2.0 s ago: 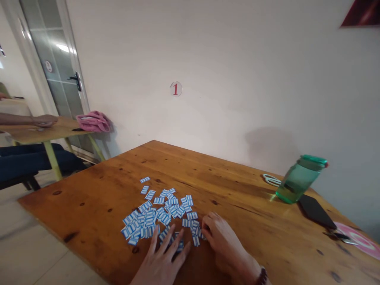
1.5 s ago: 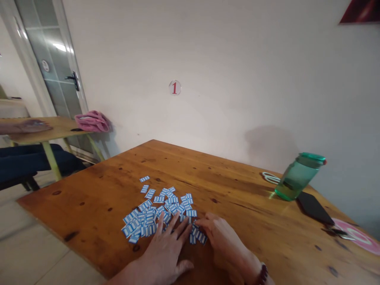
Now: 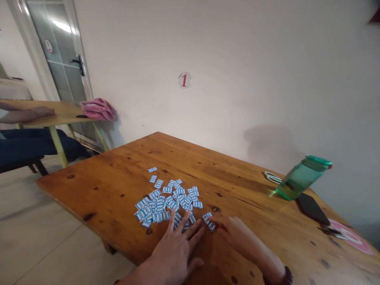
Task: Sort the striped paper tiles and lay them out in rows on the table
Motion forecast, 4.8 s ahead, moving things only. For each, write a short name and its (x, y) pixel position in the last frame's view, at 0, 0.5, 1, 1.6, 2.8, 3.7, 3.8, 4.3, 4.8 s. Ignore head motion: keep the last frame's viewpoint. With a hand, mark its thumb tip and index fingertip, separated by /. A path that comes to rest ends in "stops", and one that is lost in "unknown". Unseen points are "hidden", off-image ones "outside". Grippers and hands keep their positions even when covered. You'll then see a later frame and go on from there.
pile of blue striped paper tiles: (171, 206) (170, 207) (170, 209) (177, 217) (180, 213) (182, 217) stops
left hand: (204, 263)/(208, 227) (191, 243)/(190, 213) (182, 246)/(184, 214) (190, 209)/(189, 190) (193, 236)/(198, 209) (176, 189)/(179, 190) (175, 190)/(178, 191) (174, 193)/(176, 195) (174, 193)/(176, 195)
right hand: (218, 228)/(206, 225) (195, 210)/(190, 192) (193, 226)/(187, 212) (201, 209)/(198, 199) (211, 208)/(202, 199) (214, 211)/(204, 211) stops

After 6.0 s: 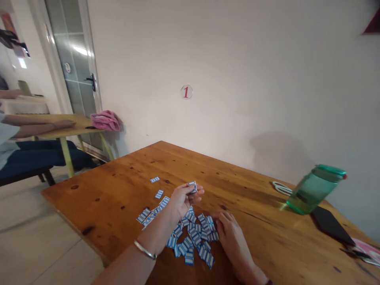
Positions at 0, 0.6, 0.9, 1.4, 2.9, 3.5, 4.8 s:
small stack of blue striped paper tiles: (193, 188) (181, 189) (181, 189) (183, 190) (207, 205) (209, 204) (182, 180)
left hand: (194, 186)/(195, 185) (176, 181)/(184, 183) (173, 180)/(183, 182) (188, 191)/(186, 187) (211, 206)/(211, 209) (214, 207)/(214, 212) (182, 181)/(182, 179)
right hand: (217, 219)/(210, 222) (192, 208)/(189, 211) (193, 209)/(190, 211) (201, 209)/(198, 205) (211, 203)/(213, 210) (210, 204)/(213, 211) (185, 215)/(181, 214)

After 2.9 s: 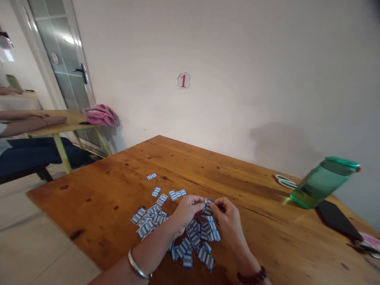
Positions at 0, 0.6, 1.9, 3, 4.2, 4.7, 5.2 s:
small stack of blue striped paper tiles: (207, 205) (208, 204) (179, 178) (207, 203) (194, 190) (186, 183) (186, 183)
left hand: (211, 205)/(211, 208) (214, 206)/(214, 211) (179, 179)/(179, 176) (209, 202)/(210, 205) (196, 190)/(196, 191) (187, 183)/(187, 182) (185, 183)/(184, 182)
right hand: (210, 202)/(213, 208) (209, 202)/(212, 209) (183, 214)/(179, 213) (211, 203)/(213, 207) (211, 209)/(204, 208) (203, 220)/(190, 219) (199, 225)/(186, 224)

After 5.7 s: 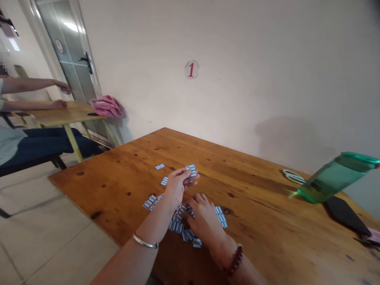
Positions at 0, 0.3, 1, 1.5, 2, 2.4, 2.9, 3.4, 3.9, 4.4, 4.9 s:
pile of blue striped paper tiles: (184, 222) (183, 221) (190, 215) stops
small stack of blue striped paper tiles: (192, 170) (191, 170) (212, 189) (214, 191) (215, 191) (216, 190) (219, 192) (229, 192) stops
blue striped paper tile: hidden hidden hidden hidden hidden hidden hidden hidden hidden (212, 207) (217, 192)
left hand: (193, 171)/(191, 171) (192, 171)/(190, 170) (216, 188)/(214, 191) (218, 191)/(216, 195) (220, 193)/(218, 195) (220, 194)/(219, 191) (222, 194)/(219, 185) (212, 196)/(215, 194) (203, 222)/(202, 214) (209, 208)/(212, 210) (219, 193)/(218, 193)
right hand: (186, 212)/(186, 208) (182, 212)/(183, 206) (218, 191)/(219, 196) (218, 191)/(221, 197) (217, 192)/(220, 197) (218, 190)/(218, 193) (218, 193)/(219, 194) (227, 190)/(227, 191) (228, 190)/(228, 191) (229, 190)/(230, 192) (229, 193)/(228, 195)

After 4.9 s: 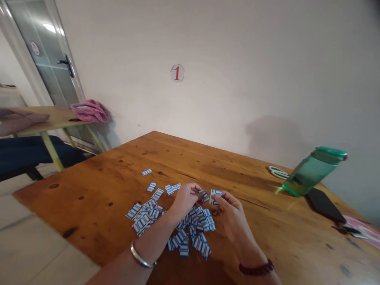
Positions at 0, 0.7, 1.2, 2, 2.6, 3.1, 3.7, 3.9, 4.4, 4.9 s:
small stack of blue striped paper tiles: (216, 197) (215, 199) (213, 198) (213, 197) (213, 197) (212, 198) (211, 198) (212, 197) (210, 195) (207, 197)
left hand: (206, 196)/(204, 196) (213, 200)/(214, 201) (212, 199)/(212, 202) (212, 199)/(211, 202) (212, 197)/(211, 202) (212, 195)/(212, 203) (211, 196)/(213, 204) (213, 197)/(215, 204) (214, 196)/(212, 196) (208, 198)/(208, 197)
right hand: (214, 195)/(214, 197) (215, 196)/(214, 199) (212, 196)/(213, 199) (214, 197)/(213, 200) (214, 196)/(215, 202) (213, 196)/(214, 201) (211, 197)/(208, 200) (211, 197)/(208, 199) (207, 199)/(204, 199) (207, 201)/(205, 198)

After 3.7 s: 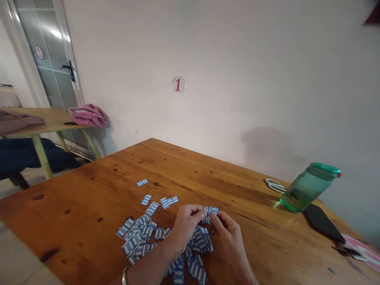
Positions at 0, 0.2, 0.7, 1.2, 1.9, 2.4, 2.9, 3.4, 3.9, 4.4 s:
small stack of blue striped paper tiles: (210, 214) (210, 213) (209, 211) (206, 213) (217, 211) (206, 212) (204, 213) (206, 214) (206, 213) (203, 215)
left hand: (210, 212)/(211, 221) (211, 213)/(213, 220) (212, 213)/(211, 212) (206, 214)/(206, 212) (211, 272)/(217, 236) (194, 216)/(196, 198) (196, 230)/(197, 206) (198, 234)/(200, 209) (198, 223)/(199, 203) (198, 216)/(202, 217)
right hand: (210, 213)/(206, 215) (210, 213)/(206, 215) (206, 215)/(202, 215) (205, 217)/(203, 213) (218, 210)/(218, 213) (209, 211)/(207, 214) (209, 215)/(205, 215) (210, 215)/(205, 217) (208, 213)/(205, 217) (204, 217)/(202, 220)

